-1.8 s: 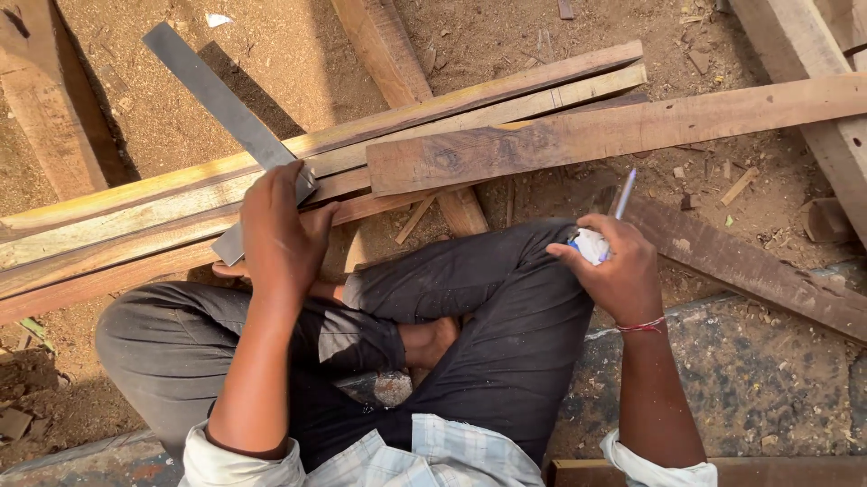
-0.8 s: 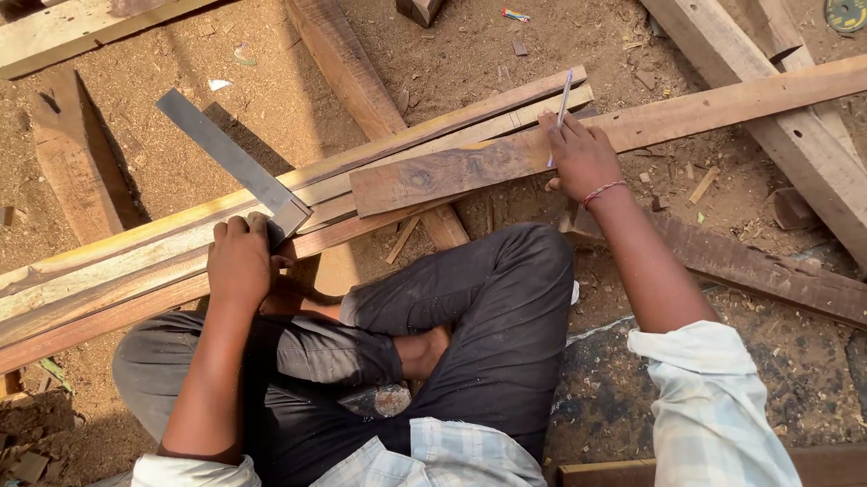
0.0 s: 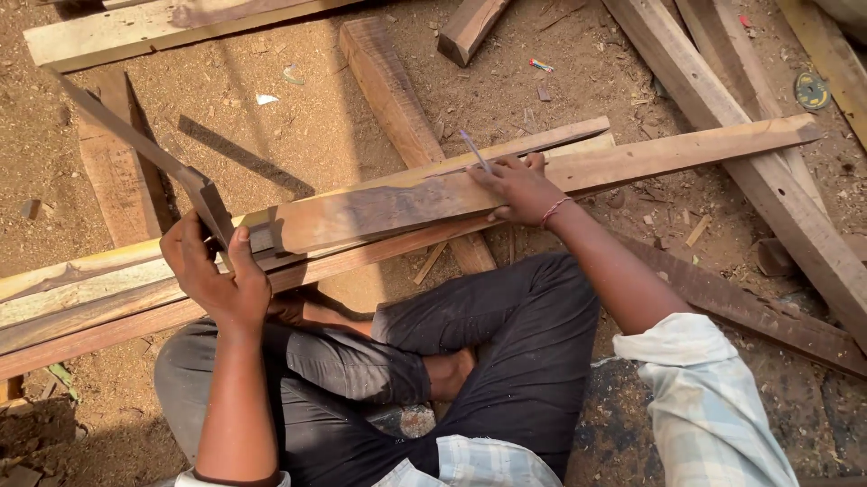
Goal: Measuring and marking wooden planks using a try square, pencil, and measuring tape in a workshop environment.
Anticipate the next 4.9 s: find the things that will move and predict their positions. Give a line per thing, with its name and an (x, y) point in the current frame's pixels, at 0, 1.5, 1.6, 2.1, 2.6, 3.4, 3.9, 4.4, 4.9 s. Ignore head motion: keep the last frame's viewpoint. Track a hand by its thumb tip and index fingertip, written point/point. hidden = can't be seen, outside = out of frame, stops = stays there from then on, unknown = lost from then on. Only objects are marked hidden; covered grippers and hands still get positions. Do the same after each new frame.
metal try square: (176, 170) (525, 418) (523, 410) (558, 404) (524, 330) stops
purple and white pen: (478, 157) (644, 335) (640, 318) (624, 215) (595, 141) (708, 193) (454, 302) (262, 408) (375, 147)
wide reddish-brown plank: (542, 181) (444, 220) (444, 220) (444, 220) (390, 221) (281, 309) outside outside outside
left hand: (238, 229)/(201, 210) (492, 413)/(511, 408) (487, 417)/(517, 410) (493, 391)/(511, 345) (418, 248)/(385, 187) (317, 347)/(266, 275) outside unknown
right hand: (493, 222)/(470, 168) (586, 349)/(615, 320) (585, 339)/(613, 308) (575, 258)/(604, 204) (594, 197)/(588, 150) (675, 270)/(684, 187) (481, 403)/(458, 320) (273, 485)/(229, 418) (359, 194)/(360, 154)

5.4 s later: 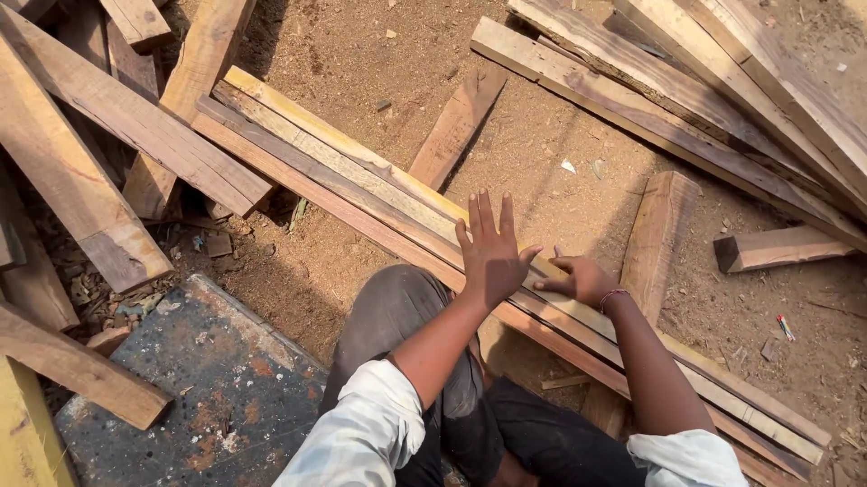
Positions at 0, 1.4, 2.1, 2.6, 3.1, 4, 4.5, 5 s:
purple and white pen: hidden hidden outside hidden hidden (589, 355) outside outside
dark-grained plank with yellow edge: (522, 250) (539, 280) (819, 187) outside (698, 391) (495, 261) (457, 238) (457, 238)
left hand: (535, 248)/(500, 194) (541, 293)/(542, 286) (637, 408)/(629, 318) outside (615, 352)/(742, 389) (314, 158)/(353, 131) (475, 353)/(519, 320) outside
right hand: (534, 286)/(552, 264) (619, 365)/(638, 341) (782, 403)/outside unknown

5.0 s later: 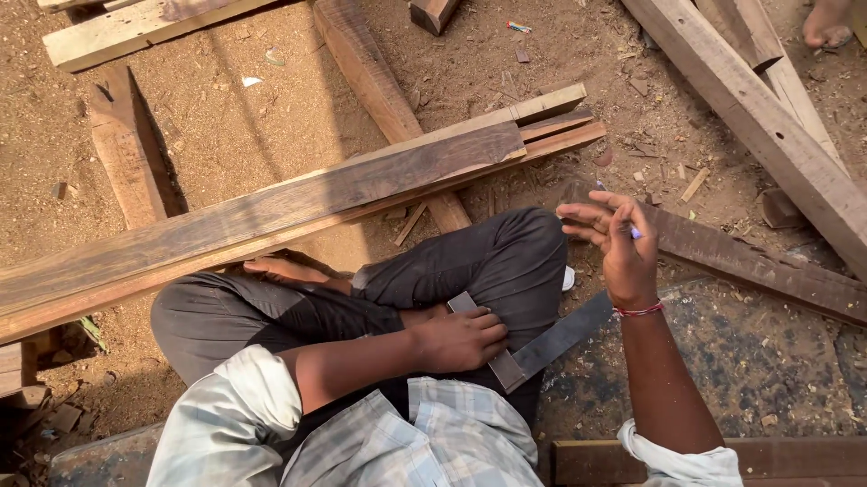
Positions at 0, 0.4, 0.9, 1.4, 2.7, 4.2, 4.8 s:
metal try square: (539, 352) (468, 198) (423, 168) stops
purple and white pen: (623, 221) (612, 165) (484, 164) (487, 158) stops
left hand: (482, 356)/(500, 342) (439, 273)/(459, 231) (411, 225)/(429, 199) (410, 228)/(427, 200) (409, 222)/(423, 195) stops
right hand: (626, 207)/(598, 195) (619, 170)/(597, 149) (478, 149)/(469, 152) (475, 143)/(463, 144) (475, 147)/(462, 149) (480, 153)/(474, 149) (480, 150)/(473, 146)

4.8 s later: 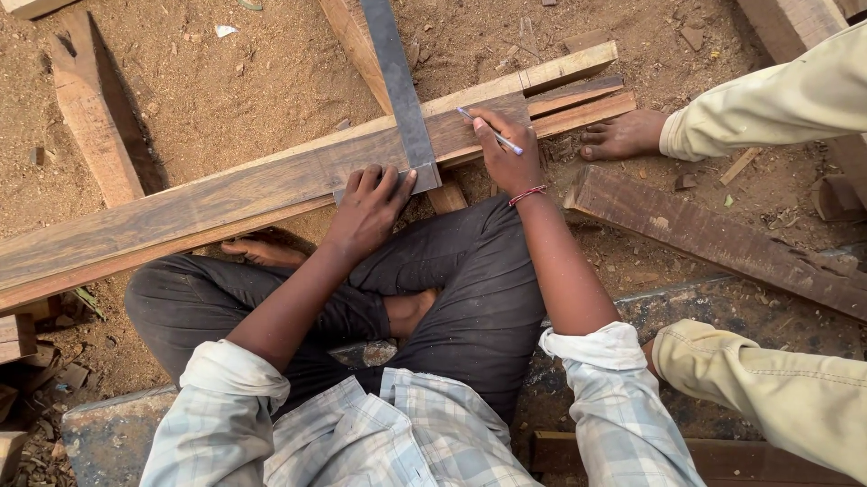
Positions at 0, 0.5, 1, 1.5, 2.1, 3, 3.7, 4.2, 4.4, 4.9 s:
metal try square: (412, 129) (412, 128) (410, 132) (408, 134) (410, 129) (157, 235) (155, 270) (193, 248) (175, 257) (172, 255)
purple and white pen: (490, 131) (492, 134) (473, 144) (460, 141) (497, 160) (299, 188) (665, 73) (415, 135) (431, 138) (506, 121)
dark-grained plank with yellow edge: (251, 189) (251, 189) (251, 189) (251, 189) (251, 189) (233, 222) (465, 139) (539, 116) (533, 125) (582, 103)
left hand: (391, 204)/(411, 171) (391, 204)/(411, 171) (389, 205)/(409, 170) (386, 207)/(406, 172) (384, 205)/(406, 170) (169, 325)/(145, 283) (176, 361)/(157, 325) (216, 336)/(187, 298) (203, 347)/(170, 308) (209, 342)/(175, 306)
right hand: (477, 120)/(470, 113) (477, 120)/(471, 114) (457, 131)/(450, 121) (438, 136)/(434, 126) (471, 164)/(462, 158) (300, 237)/(283, 177) (655, 107)/(642, 60) (425, 177)/(398, 124) (434, 183)/(410, 133) (507, 167)/(478, 120)

